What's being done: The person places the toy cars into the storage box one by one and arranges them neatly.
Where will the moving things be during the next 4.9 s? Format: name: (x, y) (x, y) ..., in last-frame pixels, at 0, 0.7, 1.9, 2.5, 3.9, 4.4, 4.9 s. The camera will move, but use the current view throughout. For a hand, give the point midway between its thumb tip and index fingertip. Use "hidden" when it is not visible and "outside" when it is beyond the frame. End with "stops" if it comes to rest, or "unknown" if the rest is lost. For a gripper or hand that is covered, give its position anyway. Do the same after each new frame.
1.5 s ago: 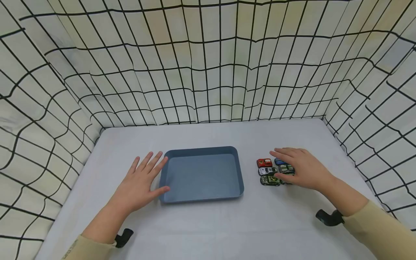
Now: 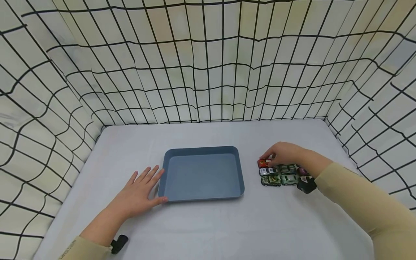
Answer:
red toy car with white roof markings: (265, 163) (265, 163) (234, 154) (196, 174) (178, 188) stops
right hand: (256, 163) (254, 161) (223, 153) (185, 172) (166, 185) (171, 178) (197, 169)

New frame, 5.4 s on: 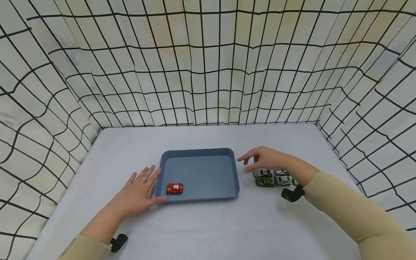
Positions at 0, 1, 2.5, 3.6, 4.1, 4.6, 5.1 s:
white and dark toy police car: (263, 173) (263, 173) (258, 163) (215, 158) (188, 168) (178, 173) (176, 174)
right hand: (233, 166) (252, 168) (248, 164) (204, 158) (178, 168) (167, 172) (164, 172)

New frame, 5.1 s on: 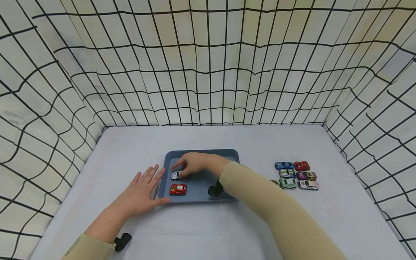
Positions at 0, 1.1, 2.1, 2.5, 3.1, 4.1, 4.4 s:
green camouflage toy car: (270, 184) (270, 184) (270, 184) (270, 184) (270, 183) (268, 176) (264, 172)
right hand: (168, 173) (196, 160) (258, 172) (260, 178) (260, 182) (257, 177) (254, 172)

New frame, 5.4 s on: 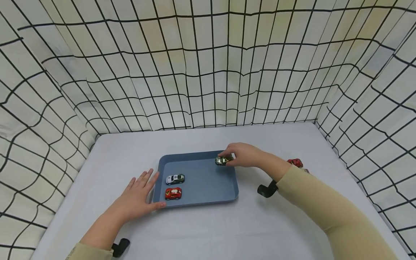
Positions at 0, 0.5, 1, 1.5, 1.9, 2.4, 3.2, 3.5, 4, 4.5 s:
green camouflage toy car: (224, 160) (207, 157) (191, 160) (182, 166) (176, 168) stops
right hand: (214, 161) (197, 158) (182, 161) (173, 167) (167, 168) (164, 167) (176, 159) (192, 156) (227, 155) (256, 158)

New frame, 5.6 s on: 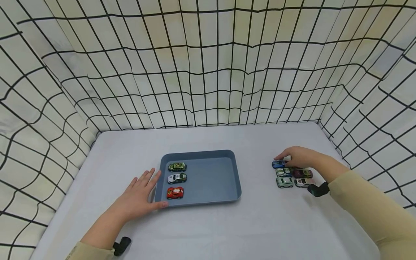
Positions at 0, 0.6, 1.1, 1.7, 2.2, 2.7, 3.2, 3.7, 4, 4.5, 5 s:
blue toy car: (280, 164) (280, 162) (278, 157) (264, 157) (238, 162) (216, 172) (203, 184) (198, 189) stops
right hand: (271, 163) (270, 161) (269, 157) (254, 157) (229, 161) (207, 170) (194, 181) (189, 188) stops

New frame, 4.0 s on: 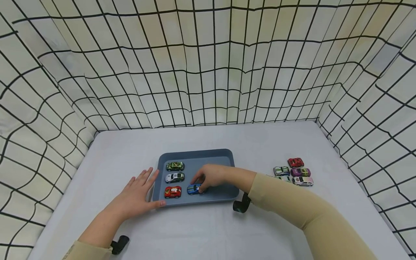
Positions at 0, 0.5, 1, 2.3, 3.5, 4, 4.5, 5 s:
right hand: (187, 187) (186, 188) (186, 188) (216, 168) (271, 166) (270, 170) (270, 170) (269, 166)

